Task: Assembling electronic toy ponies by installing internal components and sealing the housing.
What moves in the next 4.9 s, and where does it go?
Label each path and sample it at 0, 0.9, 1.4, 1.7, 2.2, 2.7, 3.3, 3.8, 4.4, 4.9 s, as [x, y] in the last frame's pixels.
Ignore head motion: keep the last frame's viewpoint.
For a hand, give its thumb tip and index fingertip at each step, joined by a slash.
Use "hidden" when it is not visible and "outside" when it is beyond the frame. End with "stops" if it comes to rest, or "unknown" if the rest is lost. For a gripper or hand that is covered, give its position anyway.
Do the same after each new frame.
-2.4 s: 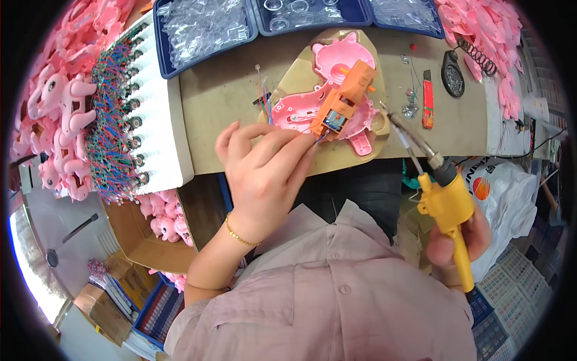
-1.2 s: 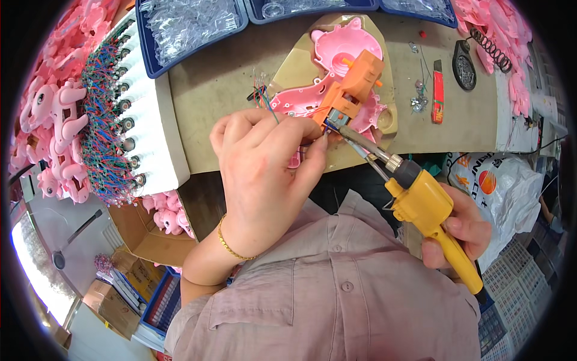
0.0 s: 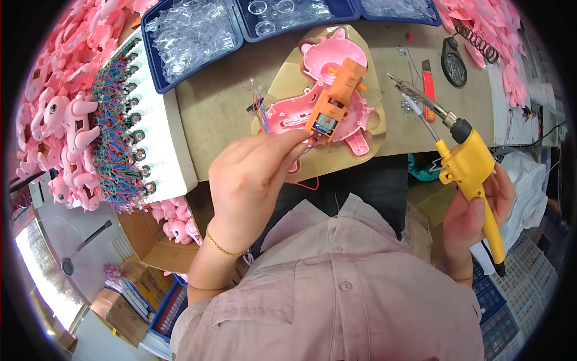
yellow soldering gun: [468, 162] [463, 159] [406, 124] [404, 125] [449, 129] [427, 207] [399, 207] [419, 198] [470, 169] [487, 147]
multicolored wire harness with speaker and LEDs: [263, 122] [272, 138] [278, 140] [273, 140] [268, 116] [267, 110] [261, 109] [262, 109] [273, 136] [277, 132]
left hand: [291, 148]/[299, 134] [323, 172]/[324, 147] [343, 193]/[312, 200] [346, 193]/[327, 195] [309, 156]/[309, 148] [318, 147]/[313, 139] [312, 145]/[307, 140] [315, 149]/[309, 137] [273, 178]/[291, 179] [301, 179]/[305, 162]
right hand: [480, 206]/[498, 163] [462, 220]/[485, 156] [362, 191]/[384, 173] [363, 191]/[385, 173] [413, 198]/[425, 146] [416, 251]/[461, 203] [413, 242]/[410, 199] [413, 245]/[446, 201] [476, 209]/[495, 171] [493, 173]/[503, 151]

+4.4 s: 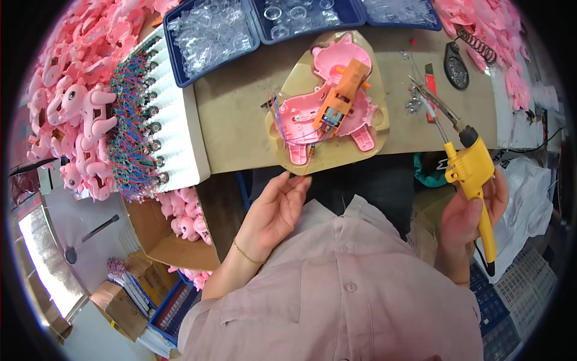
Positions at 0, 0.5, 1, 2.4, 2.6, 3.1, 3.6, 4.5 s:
yellow soldering gun: [472, 166] [489, 146] [479, 139] [421, 194] [419, 192] [415, 201] [419, 196] [527, 125]
orange gearbox module: [342, 97] [342, 97] [325, 120] [329, 105] [329, 105] [329, 105] [330, 106] [316, 108]
multicolored wire harness with speaker and LEDs: [284, 134] [282, 126] hidden [269, 104] [269, 104] [269, 105] [269, 106] hidden
left hand: [283, 174]/[300, 175] [308, 168]/[311, 151] [312, 118]/[309, 108] [334, 140]/[329, 139] [334, 139]/[329, 139] [335, 140]/[330, 137] [334, 140]/[329, 139] [330, 133]/[327, 122]
right hand: [478, 204]/[496, 168] [495, 171]/[505, 150] [490, 165]/[496, 143] [420, 235]/[452, 189] [424, 228]/[443, 181] [430, 222]/[405, 193] [415, 226]/[428, 185] [523, 137]/[530, 118]

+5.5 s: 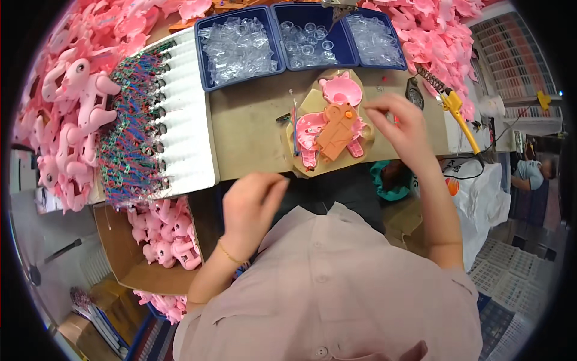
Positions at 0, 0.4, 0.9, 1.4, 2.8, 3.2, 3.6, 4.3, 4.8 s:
orange gearbox module: [336, 132] [335, 133] [337, 86] [335, 139] [335, 139] [335, 139] [335, 139] [335, 161] [335, 161]
multicolored wire harness with speaker and LEDs: [295, 135] [294, 134] [300, 98] [306, 108] [303, 106] [307, 108] [311, 110] [324, 102] [315, 94]
left hand: [280, 182]/[273, 179] [308, 169]/[303, 159] [289, 102]/[290, 93] [304, 139]/[299, 128] [293, 162]/[297, 137] [291, 167]/[296, 140] [293, 165]/[298, 136] [325, 112]/[317, 113] [317, 105]/[310, 100]
right hand: [375, 117]/[372, 110] [351, 121]/[349, 114] [367, 87]/[372, 84] [347, 128]/[336, 105] [318, 135]/[319, 128] [306, 140]/[298, 119] [335, 112]/[332, 98] [361, 168]/[364, 161] [340, 99]/[342, 91]

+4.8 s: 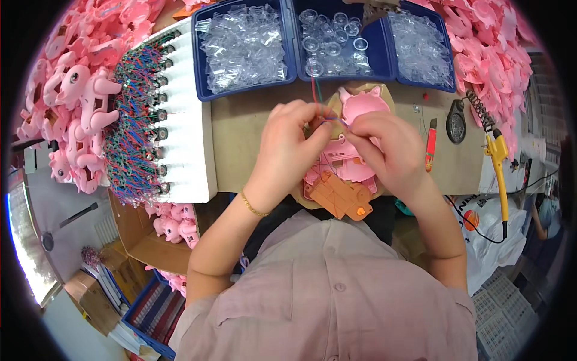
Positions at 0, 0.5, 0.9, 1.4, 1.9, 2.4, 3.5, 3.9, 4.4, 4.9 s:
orange gearbox module: [341, 197] [341, 197] [341, 197] [341, 197] [341, 197] [341, 195] [342, 161] [349, 158] [345, 161] [345, 161]
multicolored wire harness with speaker and LEDs: [325, 117] [335, 144] [329, 132] [337, 132] [338, 130] [327, 115] [310, 123] [310, 123] [318, 132] [331, 136]
left hand: [328, 128]/[321, 120] [338, 134]/[337, 119] [326, 142]/[328, 124] [331, 138]/[331, 129] [333, 137]/[328, 125] [328, 124]/[322, 116] [299, 185]/[308, 166] [341, 173]/[347, 150] [318, 143]/[309, 132] [323, 164]/[334, 145]
right hand: [354, 131]/[358, 123] [384, 186]/[381, 176] [372, 169]/[369, 160] [342, 162]/[341, 153] [348, 155]/[344, 147] [352, 210]/[359, 179] [368, 180]/[365, 140] [375, 168]/[377, 144] [361, 144]/[360, 131] [314, 109]/[314, 99]

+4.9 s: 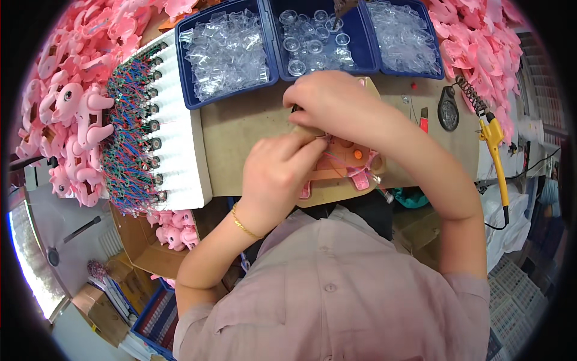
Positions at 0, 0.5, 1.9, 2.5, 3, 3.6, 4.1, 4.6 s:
multicolored wire harness with speaker and LEDs: [317, 134] [318, 131] [324, 135] [324, 130] [320, 132] [335, 153] [339, 143] [326, 152]
left hand: [310, 162]/[319, 143] [307, 140]/[307, 134] [317, 145]/[315, 138] [315, 138]/[314, 134] [312, 138]/[311, 135] [320, 180]/[324, 162] [344, 184]/[355, 158] [315, 176]/[323, 164]
right hand: [298, 109]/[298, 99] [348, 109]/[345, 116] [358, 123]/[358, 112] [356, 122]/[351, 110] [358, 133]/[355, 124] [382, 177]/[380, 153] [378, 179]/[374, 179] [388, 165]/[392, 163]

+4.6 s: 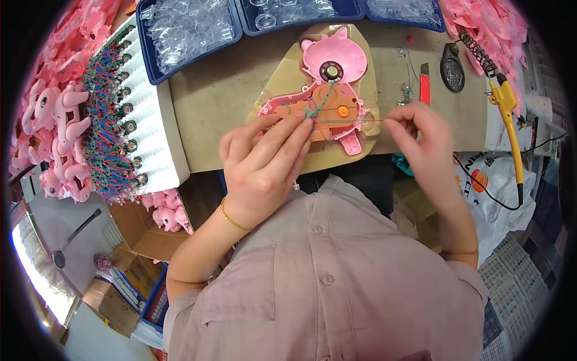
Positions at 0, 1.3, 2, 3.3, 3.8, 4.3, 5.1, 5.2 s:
pink pony shell half with blue strap: hidden hidden hidden hidden hidden hidden [132, 137] [151, 130]
left hand: [298, 142]/[305, 126] [314, 155]/[333, 133] [313, 154]/[338, 133] [163, 16]/outside outside [121, 8]/outside [128, 170]/[142, 139] [146, 168]/[159, 138]
right hand: [386, 128]/[391, 125] [367, 105]/[365, 97] [368, 115]/[367, 105] [338, 2]/[341, 4] outside [395, 50]/[390, 27] [379, 136]/[375, 113] [385, 138]/[376, 117]

